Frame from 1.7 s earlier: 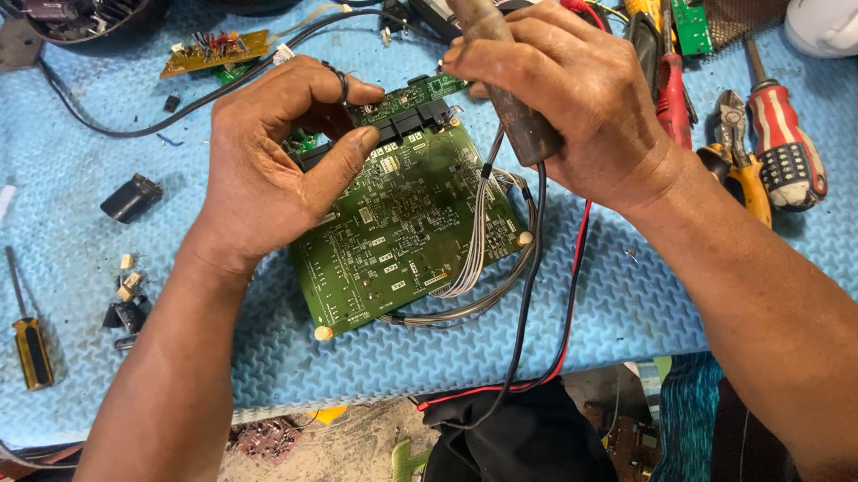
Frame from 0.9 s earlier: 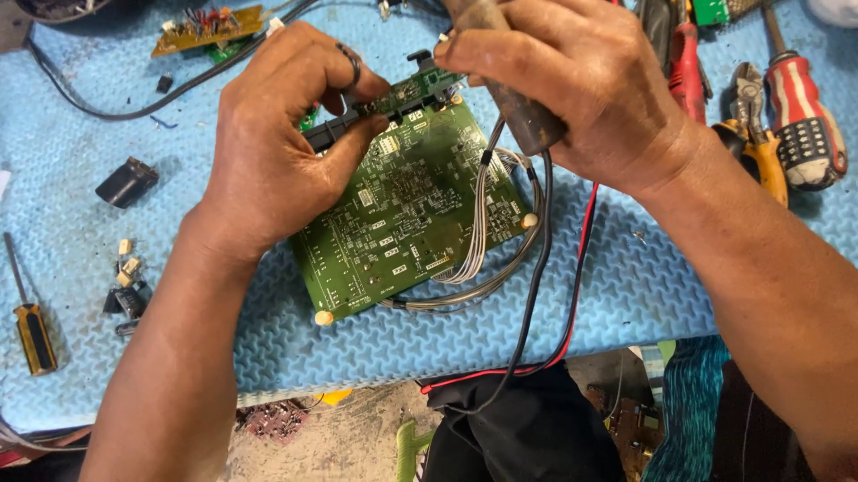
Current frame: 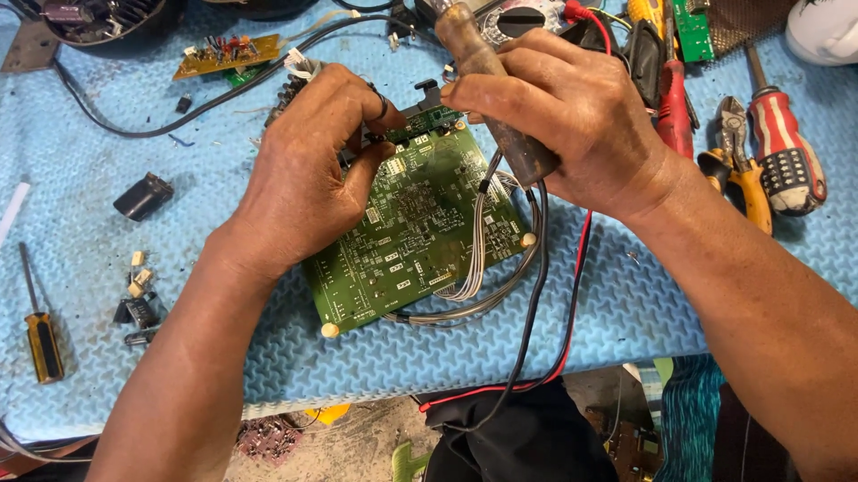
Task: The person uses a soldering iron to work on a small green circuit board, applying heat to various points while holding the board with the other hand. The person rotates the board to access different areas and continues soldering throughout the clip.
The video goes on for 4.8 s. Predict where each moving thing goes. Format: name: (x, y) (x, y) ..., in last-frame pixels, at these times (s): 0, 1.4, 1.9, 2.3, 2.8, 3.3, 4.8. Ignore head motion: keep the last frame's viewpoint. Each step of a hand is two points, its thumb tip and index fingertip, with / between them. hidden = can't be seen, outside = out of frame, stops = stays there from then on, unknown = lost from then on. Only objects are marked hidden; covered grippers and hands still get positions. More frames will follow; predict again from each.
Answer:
soldering iron with wooden handle: (491, 88) (493, 88) (490, 90) (490, 90) (515, 71) (515, 70) (504, 79)
narrow green circuit board strip: (426, 122) (427, 118) (425, 123) (426, 125) (415, 94) (412, 91) (405, 87)
left hand: (381, 147)/(386, 133) (386, 132)/(380, 125) (395, 141)/(382, 129) (394, 147)/(384, 136) (379, 115)/(349, 81) (383, 107)/(359, 90) (360, 95)/(335, 55)
right hand: (482, 107)/(452, 90) (478, 105)/(456, 88) (471, 109)/(453, 93) (471, 111)/(450, 94) (468, 98)/(477, 77) (467, 91)/(475, 75) (453, 116)/(464, 85)

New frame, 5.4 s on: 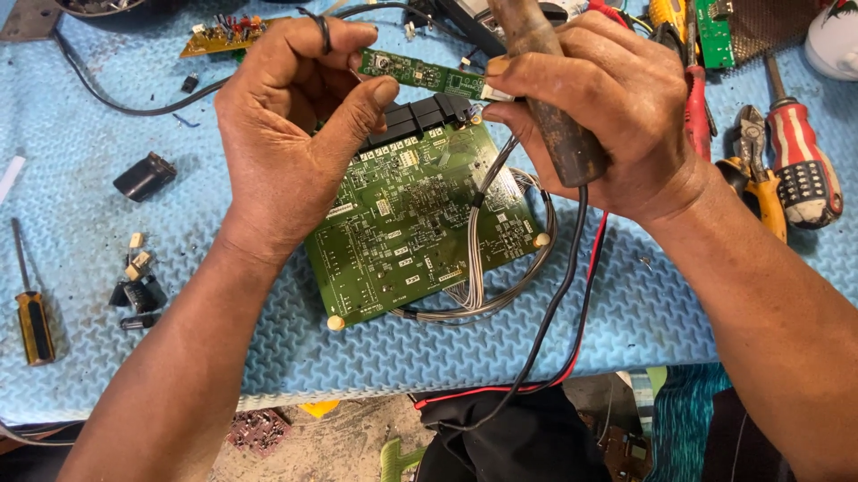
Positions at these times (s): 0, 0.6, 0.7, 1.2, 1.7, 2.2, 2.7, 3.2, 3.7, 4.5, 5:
narrow green circuit board strip: (432, 76) (434, 78) (434, 78) (440, 80) (442, 84) (442, 86) stops
left hand: (386, 84)/(363, 47) (399, 89)/(356, 65) (400, 89)/(358, 66) (411, 103)/(370, 79) (417, 106)/(395, 89) (419, 109)/(404, 86) (420, 114)/(402, 94) (424, 120)/(413, 85) (422, 126)/(406, 94) (421, 130)/(404, 107) (420, 129)/(404, 104)
right hand: (483, 103)/(498, 71) (488, 100)/(505, 69) (489, 96)/(511, 71) (494, 75)/(512, 60) (496, 79)/(507, 58) (499, 78)/(510, 58) (497, 71)/(507, 55) (507, 82)/(506, 64) (506, 82)/(505, 61) (496, 70)/(502, 58) (495, 69)/(504, 56)

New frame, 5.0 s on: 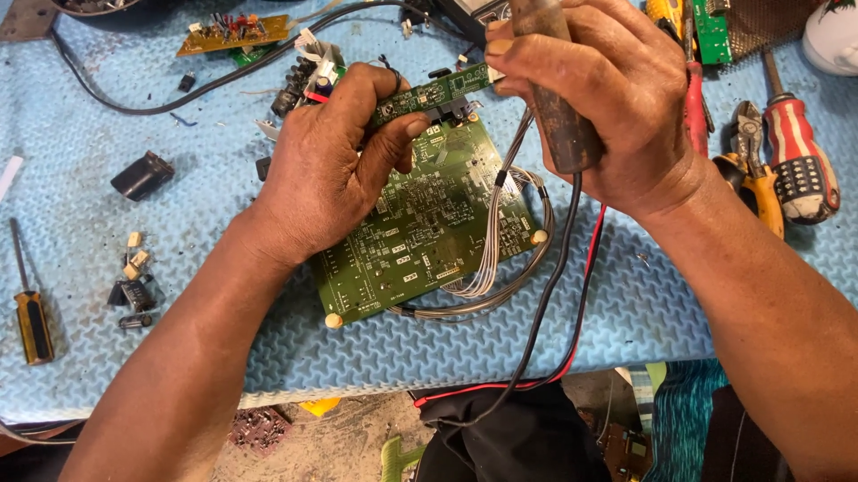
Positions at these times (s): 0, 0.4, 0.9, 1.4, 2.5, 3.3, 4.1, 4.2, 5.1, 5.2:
soldering iron with wooden handle: (550, 62) (550, 62) (580, 57) (601, 58) (689, 80) (670, 36) (699, 148) (543, 185) (530, 243) (525, 244)
narrow green circuit board strip: (441, 90) (441, 90) (446, 87) (462, 82) (477, 129) (486, 108) (498, 97) (482, 83) (474, 69) (476, 67)
left hand: (416, 127)/(400, 103) (417, 126)/(398, 110) (419, 127)/(401, 106) (420, 127)/(401, 97) (421, 148)/(407, 144) (429, 157)/(434, 130) (426, 147)/(441, 114) (415, 127)/(417, 124) (398, 122)/(415, 101) (400, 120)/(414, 100)
right hand: (490, 67)/(498, 54) (492, 69)/(502, 49) (504, 70)/(528, 39) (517, 135)/(559, 107) (580, 106)/(646, 68) (564, 101)/(634, 54) (533, 186)/(638, 179) (457, 253)/(485, 233) (508, 316)/(520, 270) (506, 321)/(517, 271)

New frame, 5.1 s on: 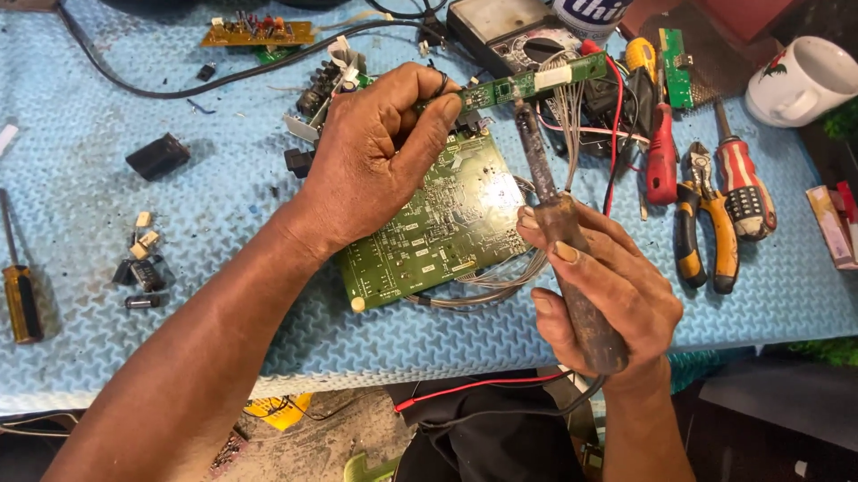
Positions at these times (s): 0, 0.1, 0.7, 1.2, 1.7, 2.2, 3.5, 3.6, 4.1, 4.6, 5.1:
right hand: (539, 298)/(555, 256) (538, 302)/(555, 255) (538, 299)/(558, 249) (541, 300)/(545, 253) (535, 300)/(539, 253) (540, 292)/(539, 252) (566, 304)/(575, 253) (565, 305)/(570, 256) (564, 306)/(566, 254) (562, 296)/(559, 254) (564, 291)/(554, 254)

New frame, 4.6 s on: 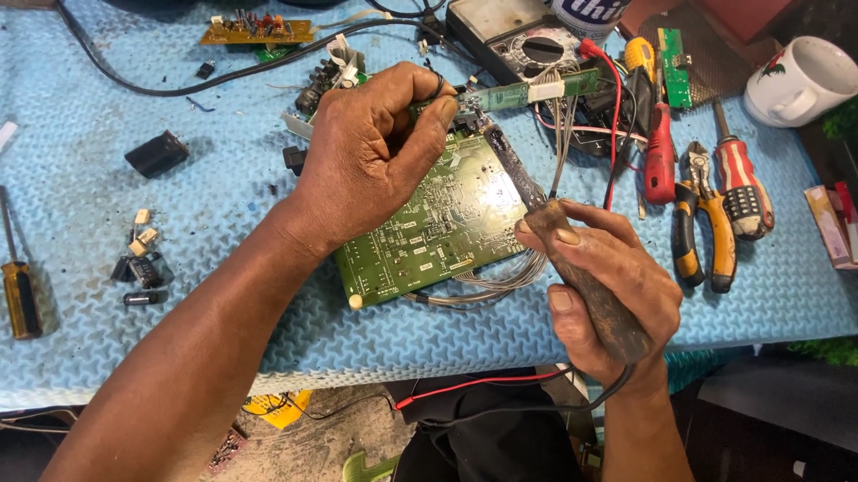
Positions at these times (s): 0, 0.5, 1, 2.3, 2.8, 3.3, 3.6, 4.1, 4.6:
right hand: (558, 292)/(556, 251) (560, 288)/(550, 251) (560, 288)/(554, 252) (542, 275)/(540, 245) (538, 271)/(533, 245) (540, 272)/(538, 247) (547, 283)/(547, 250) (547, 287)/(546, 252) (551, 294)/(553, 253)

